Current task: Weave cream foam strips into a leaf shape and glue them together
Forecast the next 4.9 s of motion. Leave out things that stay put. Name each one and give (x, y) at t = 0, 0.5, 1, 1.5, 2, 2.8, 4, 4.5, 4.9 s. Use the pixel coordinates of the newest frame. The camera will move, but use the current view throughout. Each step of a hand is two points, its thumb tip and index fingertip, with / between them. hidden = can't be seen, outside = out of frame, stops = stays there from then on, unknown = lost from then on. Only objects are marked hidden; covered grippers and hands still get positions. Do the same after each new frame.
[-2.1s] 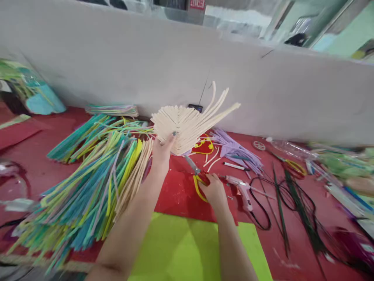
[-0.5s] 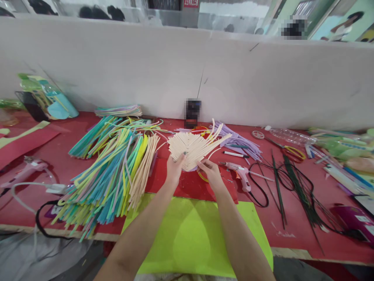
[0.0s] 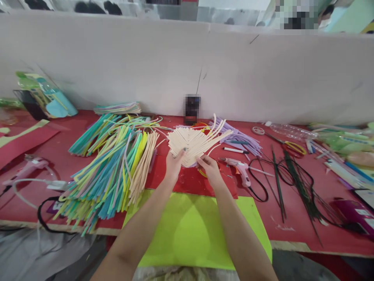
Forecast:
right hand: (197, 157)/(199, 164) (204, 152)/(197, 161) (199, 154)/(198, 164) (196, 156)/(196, 162) (193, 158)/(194, 163) (195, 158)/(195, 163) (202, 154)/(202, 159) (200, 155)/(201, 160) (200, 155)/(198, 153)

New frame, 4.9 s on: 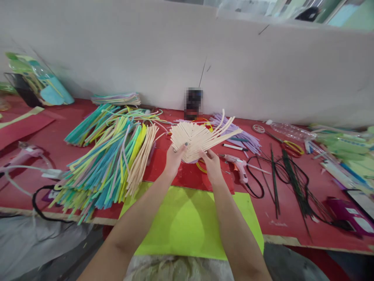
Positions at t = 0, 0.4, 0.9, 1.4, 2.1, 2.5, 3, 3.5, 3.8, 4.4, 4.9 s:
cream woven leaf: (192, 140) (195, 142) (197, 144) (195, 145) (198, 143) (196, 144) (194, 145) (201, 143) (202, 142) (203, 142) (197, 141)
left hand: (188, 145)/(183, 140) (193, 148)/(188, 143) (194, 150)/(189, 144) (193, 150)/(188, 144) (189, 145)/(178, 136) (195, 148)/(176, 134) (192, 146)/(178, 134) (193, 148)/(189, 143) (192, 146)/(193, 146) (178, 138)/(192, 145) (188, 146)/(186, 142)
right hand: (199, 150)/(198, 148) (201, 150)/(200, 147) (200, 150)/(200, 148) (199, 151)/(199, 148) (201, 150)/(201, 146) (199, 151)/(200, 145) (196, 151)/(198, 146) (204, 149)/(204, 144) (207, 148)/(205, 145) (209, 146)/(208, 144) (208, 146)/(203, 151)

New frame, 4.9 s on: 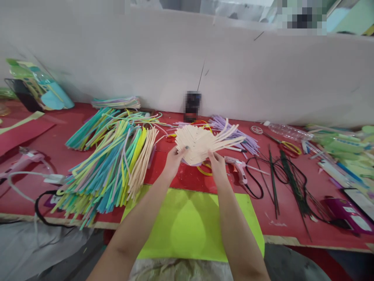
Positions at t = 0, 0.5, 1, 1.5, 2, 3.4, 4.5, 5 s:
cream woven leaf: (197, 144) (184, 146) (185, 153) (183, 152) (185, 158) stops
scissors with red and yellow handles: (200, 168) (198, 160) (202, 161) (209, 165) (210, 166) (210, 165) (187, 127) (187, 128)
left hand: (189, 148)/(186, 145) (178, 154)/(174, 148) (179, 160)/(176, 154) (178, 159)/(176, 154) (180, 164)/(173, 152) (187, 170)/(186, 158) stops
right hand: (208, 149)/(203, 153) (202, 171)/(202, 171) (208, 168)/(208, 169) (215, 181)/(215, 182) (216, 181)/(216, 183) (214, 178)/(214, 181) (197, 120)/(203, 125) (194, 121)/(200, 123)

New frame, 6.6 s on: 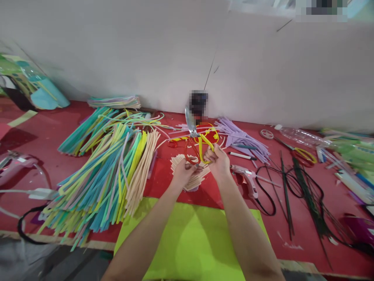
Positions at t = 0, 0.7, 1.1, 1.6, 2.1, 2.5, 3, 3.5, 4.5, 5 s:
scissors with red and yellow handles: (195, 137) (181, 146) (191, 140) (200, 136) (197, 137) (192, 138) (193, 138) (200, 135) stops
left hand: (201, 164)/(196, 161) (192, 158)/(190, 161) (193, 163)/(186, 152) (188, 158)/(188, 153) (191, 159)/(189, 161) (194, 160)/(190, 160) (192, 158)/(189, 158) (189, 157)/(186, 153) (185, 154)/(183, 158) (182, 154)/(181, 157)
right hand: (214, 143)/(213, 152) (204, 148)/(202, 154) (212, 144)/(209, 149) (216, 143)/(215, 150) (213, 144)/(214, 152) (209, 145)/(210, 153) (209, 145)/(211, 154) (214, 143)/(215, 151) (212, 145)/(214, 150) (212, 145)/(212, 151)

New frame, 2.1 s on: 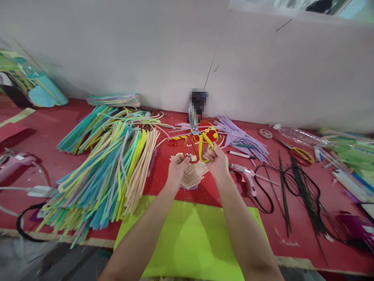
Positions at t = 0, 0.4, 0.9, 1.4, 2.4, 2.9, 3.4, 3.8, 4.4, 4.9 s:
scissors with red and yellow handles: (196, 136) (192, 136) (193, 136) (200, 134) (198, 134) (197, 134) (197, 135) (196, 134) (205, 129) (193, 133)
left hand: (190, 157)/(188, 160) (193, 159)/(190, 159) (192, 156)/(188, 157) (189, 155)/(186, 152) (184, 153)/(183, 156) (182, 153)/(181, 155) (180, 150)/(189, 157) (183, 152)/(183, 155) (199, 163)/(196, 164) (194, 157)/(192, 163)

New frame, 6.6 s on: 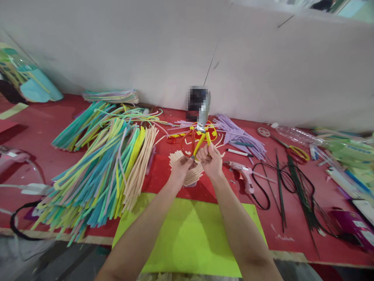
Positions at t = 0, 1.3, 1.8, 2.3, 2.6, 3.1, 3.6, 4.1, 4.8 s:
scissors with red and yellow handles: (200, 131) (208, 129) (208, 129) (208, 129) (208, 129) (207, 129) (207, 130) (203, 132) (207, 130)
left hand: (196, 157)/(192, 161) (192, 158)/(192, 159) (194, 157)/(194, 157) (199, 159)/(195, 159) (194, 157)/(193, 160) (195, 155)/(194, 160) (201, 162)/(196, 163) (184, 153)/(184, 160) (176, 151)/(179, 159)
right hand: (210, 143)/(208, 155) (217, 139)/(213, 152) (217, 139)/(214, 152) (217, 139)/(213, 153) (217, 138)/(214, 153) (216, 139)/(212, 153) (214, 141)/(211, 154) (211, 140)/(210, 155) (215, 140)/(213, 154)

